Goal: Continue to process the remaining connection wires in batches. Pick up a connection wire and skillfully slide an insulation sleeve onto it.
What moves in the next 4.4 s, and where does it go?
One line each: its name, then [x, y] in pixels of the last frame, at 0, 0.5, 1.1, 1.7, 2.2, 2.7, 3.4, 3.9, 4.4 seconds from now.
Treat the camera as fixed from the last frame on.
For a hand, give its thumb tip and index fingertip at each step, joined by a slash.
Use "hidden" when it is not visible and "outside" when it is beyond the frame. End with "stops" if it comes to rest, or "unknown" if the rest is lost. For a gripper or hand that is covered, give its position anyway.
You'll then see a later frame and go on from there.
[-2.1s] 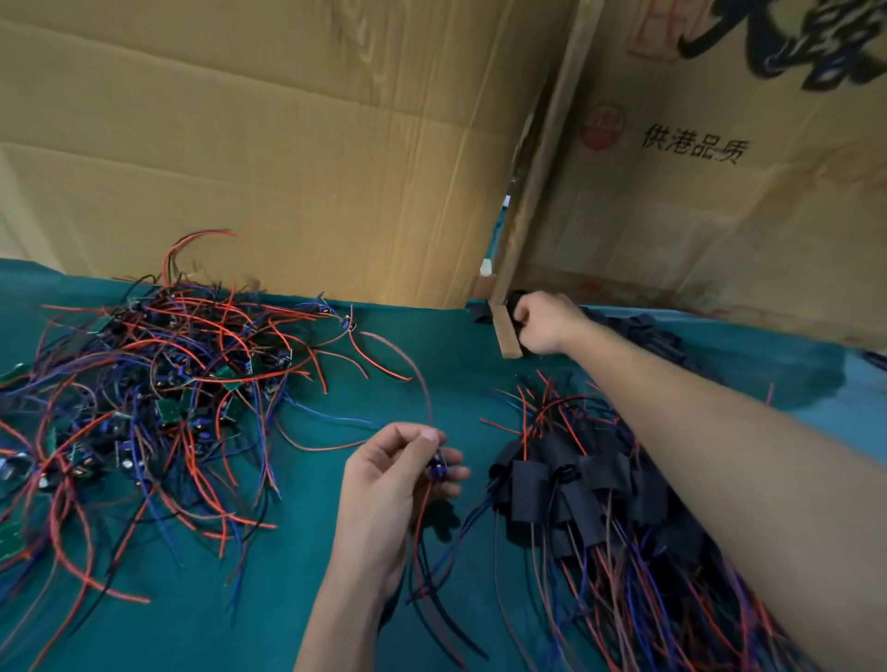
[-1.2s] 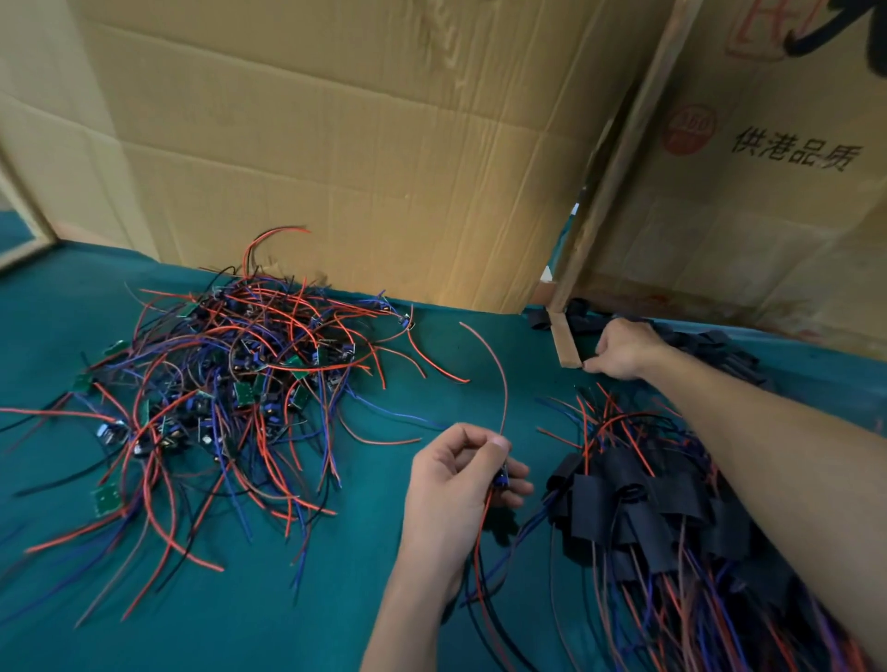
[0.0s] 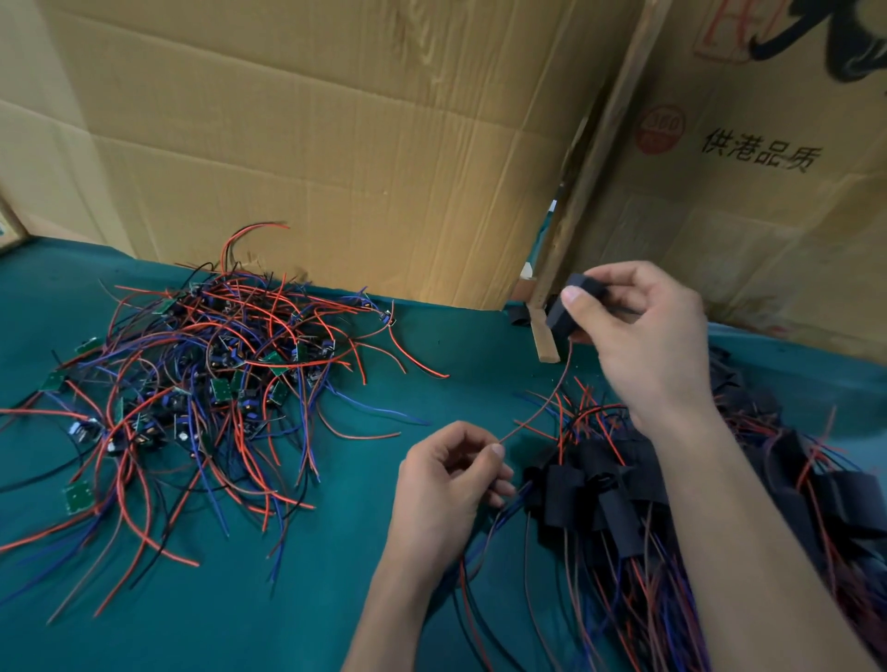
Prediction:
small circuit board with colored wires: [488, 479] [488, 480] [490, 482] [471, 452] [478, 447] [473, 427] hidden hidden hidden
black insulation sleeve: [572, 306] [557, 305] [540, 312] [487, 415] [489, 410] [487, 407] hidden hidden hidden
left hand: [496, 450]/[499, 461] [496, 448]/[499, 461] [494, 452]/[499, 463] [468, 458]/[465, 401] [482, 450]/[469, 438] [458, 429]/[431, 416] [460, 437]/[468, 434] unknown
right hand: [571, 287]/[582, 279] [551, 290]/[566, 280] [528, 304]/[546, 284] [479, 405]/[490, 392] [474, 402]/[489, 387] [480, 391]/[494, 387] [710, 413]/[705, 386] [281, 444]/[312, 434] [400, 361]/[402, 354]

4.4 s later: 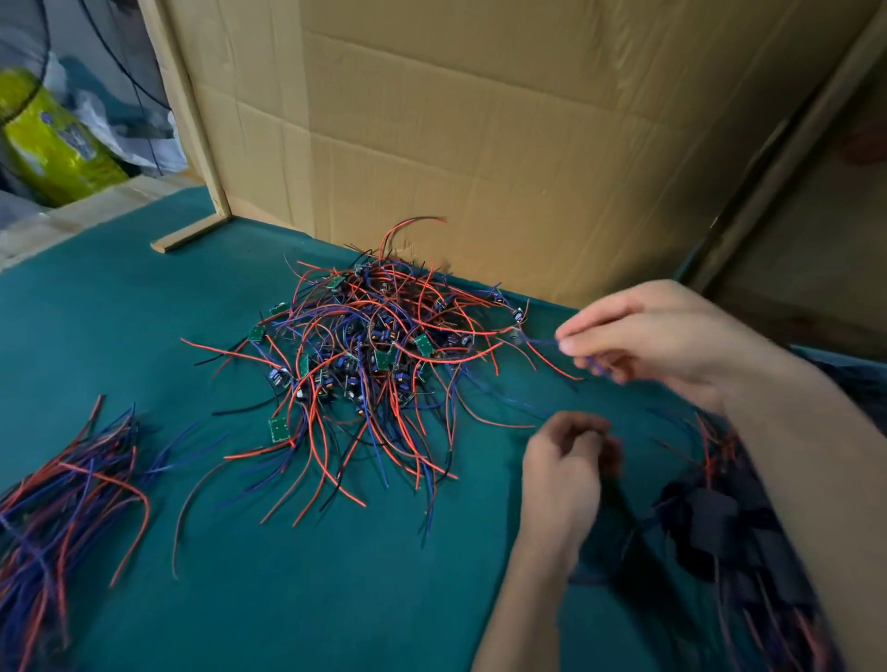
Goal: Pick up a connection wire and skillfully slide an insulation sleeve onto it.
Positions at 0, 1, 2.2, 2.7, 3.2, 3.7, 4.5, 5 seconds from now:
small circuit board with colored wires: [589, 360] [601, 467] [607, 472] [606, 470] [605, 456] [610, 455] hidden hidden
black insulation sleeve: hidden [759, 388] [708, 308] [642, 390] [615, 432] [613, 442] hidden hidden
left hand: [591, 443]/[612, 429] [595, 434]/[621, 443] [605, 436]/[628, 447] [609, 433]/[623, 427] [590, 468]/[598, 400] [608, 448]/[617, 430] [590, 451]/[597, 468] unknown
right hand: [561, 357]/[561, 351] [785, 399]/[743, 371] [722, 294]/[717, 300] [648, 374]/[651, 380] [621, 407]/[630, 412] [605, 420]/[626, 433] [495, 361]/[470, 355] [412, 354]/[421, 343]

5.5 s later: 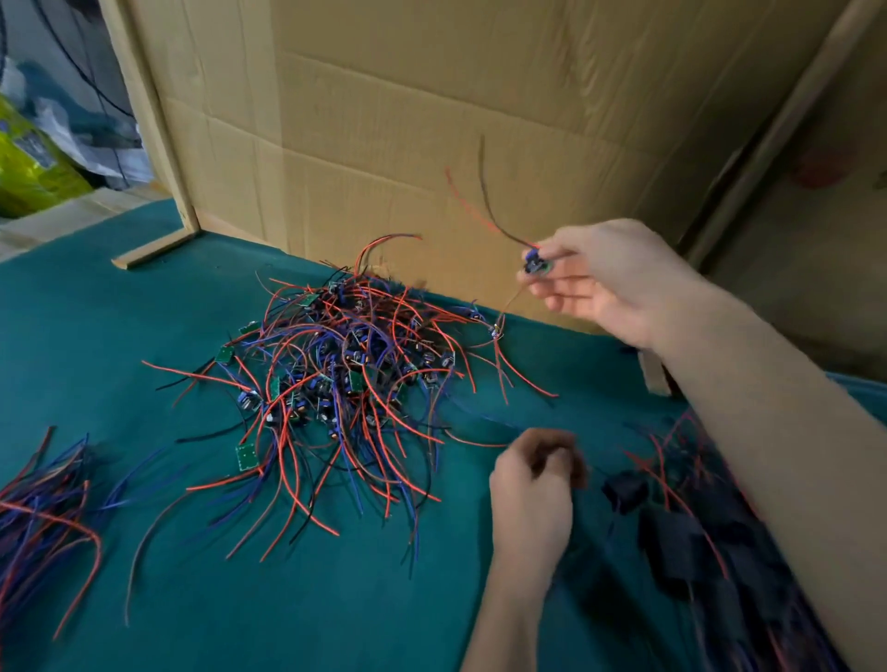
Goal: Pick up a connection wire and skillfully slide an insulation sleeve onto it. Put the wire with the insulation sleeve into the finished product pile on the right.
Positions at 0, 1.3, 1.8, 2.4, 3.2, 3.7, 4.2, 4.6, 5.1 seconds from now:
small circuit board with colored wires: [536, 263] [571, 474] [552, 471] [582, 469] [561, 471] [553, 469] [560, 470] [558, 468] [547, 464]
black insulation sleeve: hidden hidden [818, 317] [638, 437] [679, 399] [648, 405] [659, 404] [666, 409] [653, 412]
left hand: [561, 461]/[583, 451] [572, 444]/[587, 455] [548, 453]/[569, 439] [596, 446]/[604, 472] [578, 444]/[599, 439] [568, 441]/[593, 436] [580, 443]/[601, 441] [579, 444]/[598, 440] [565, 438]/[584, 433]
right hand: [540, 256]/[530, 258] [767, 439]/[753, 418] [767, 335]/[765, 301] [584, 435]/[577, 414] [653, 395]/[654, 370] [619, 397]/[627, 374] [651, 389]/[654, 383] [669, 393]/[670, 382] [659, 390]/[654, 384]

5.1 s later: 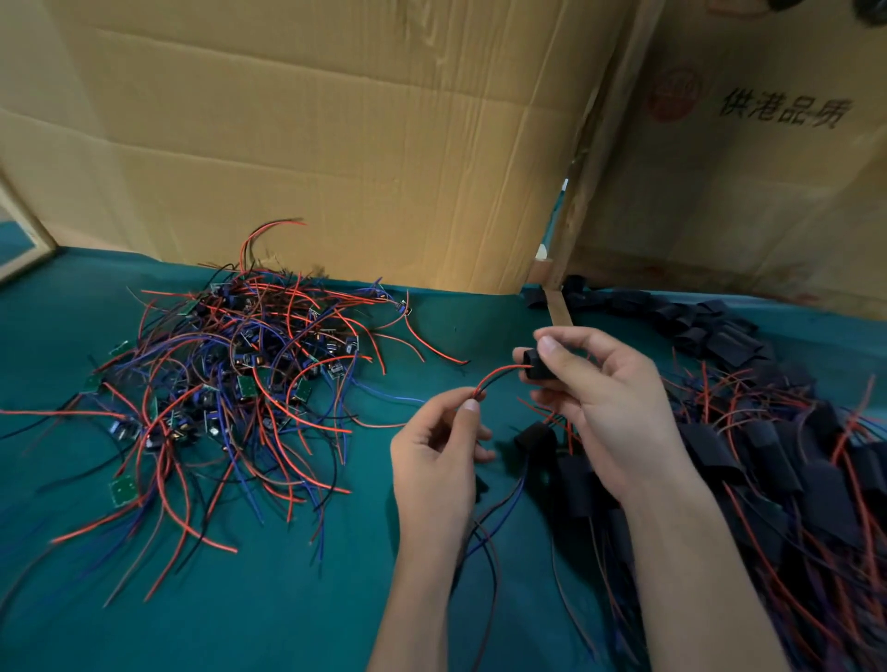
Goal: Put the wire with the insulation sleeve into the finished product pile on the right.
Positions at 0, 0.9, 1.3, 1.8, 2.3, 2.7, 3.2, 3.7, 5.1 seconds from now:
small circuit board with colored wires: [450, 434] [450, 433] [459, 439] [468, 446] [486, 484] [481, 478] [502, 469] [502, 455] [436, 414]
black insulation sleeve: [542, 363] [537, 360] [497, 413] [477, 401] [491, 412] [486, 428] [503, 438] [505, 433] [419, 401]
left hand: [466, 404]/[481, 396] [466, 403]/[481, 396] [474, 420]/[470, 388] [490, 412]/[493, 385] [482, 400]/[522, 385] [486, 405]/[518, 381] [496, 423]/[549, 415] [517, 471]/[549, 406] [418, 395]/[429, 373]
right hand: [544, 340]/[539, 335] [531, 345]/[535, 333] [474, 386]/[496, 359] [491, 366]/[466, 374] [512, 343]/[497, 361] [523, 345]/[517, 357] [531, 346]/[527, 353] [532, 351]/[525, 351] [438, 426]/[444, 415]

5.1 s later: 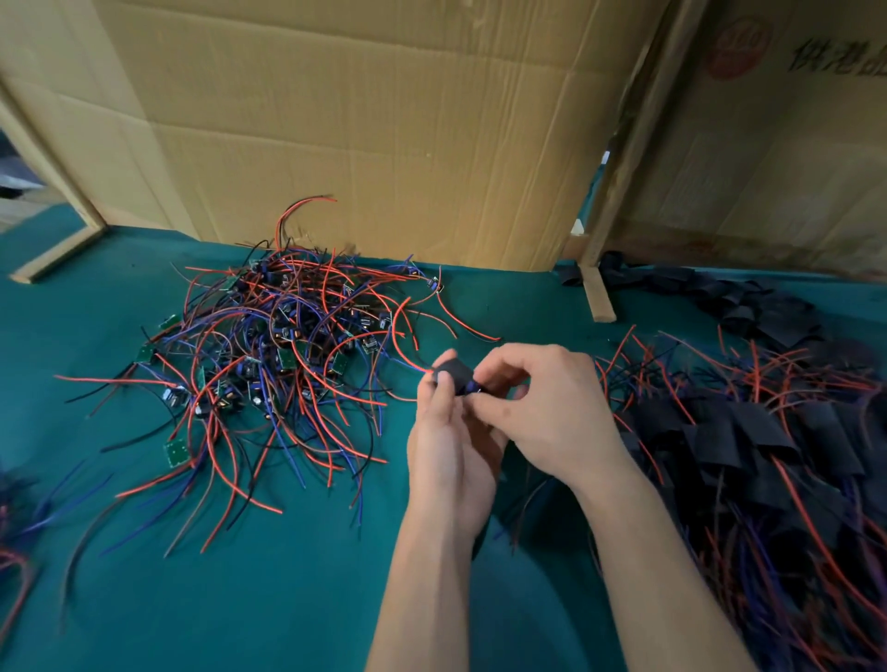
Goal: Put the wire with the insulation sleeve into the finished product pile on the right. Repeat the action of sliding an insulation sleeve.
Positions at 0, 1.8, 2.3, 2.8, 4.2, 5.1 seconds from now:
small circuit board with colored wires: [470, 388] [594, 461] hidden hidden [608, 527] hidden
black insulation sleeve: [453, 376] [593, 450] hidden hidden [609, 517] [609, 517]
small circuit board with colored wires: hidden hidden [389, 316] [464, 214] [543, 441] [509, 437]
left hand: [452, 369]/[462, 348] [587, 429]/[604, 405] [506, 409]/[514, 427] [512, 406]/[530, 391] [539, 414]/[568, 401] [503, 384]/[536, 363]
right hand: [472, 400]/[478, 389] [565, 454]/[556, 384] [387, 333]/[371, 313] [464, 210]/[452, 202] [702, 324]/[753, 319] [603, 314]/[624, 305]

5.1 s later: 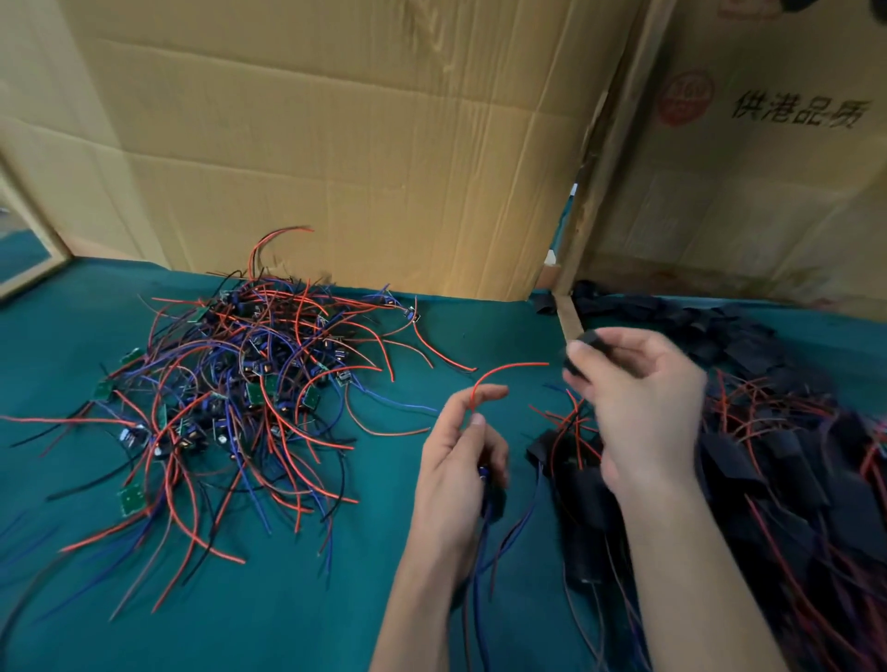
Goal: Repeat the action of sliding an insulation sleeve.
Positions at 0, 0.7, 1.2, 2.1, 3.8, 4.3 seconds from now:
small circuit board with colored wires: [484, 472] [492, 462] [489, 446] [505, 420] hidden hidden
black insulation sleeve: [583, 352] [504, 379] [497, 381] [514, 387] hidden hidden
left hand: [477, 417]/[509, 396] [492, 421]/[522, 405] [488, 435]/[497, 396] [499, 432]/[492, 426] [469, 437]/[477, 427] unknown
right hand: [573, 346]/[592, 338] [500, 380]/[524, 355] [492, 383]/[517, 357] [508, 380]/[552, 345] [382, 378]/[371, 378] [297, 399]/[305, 387]

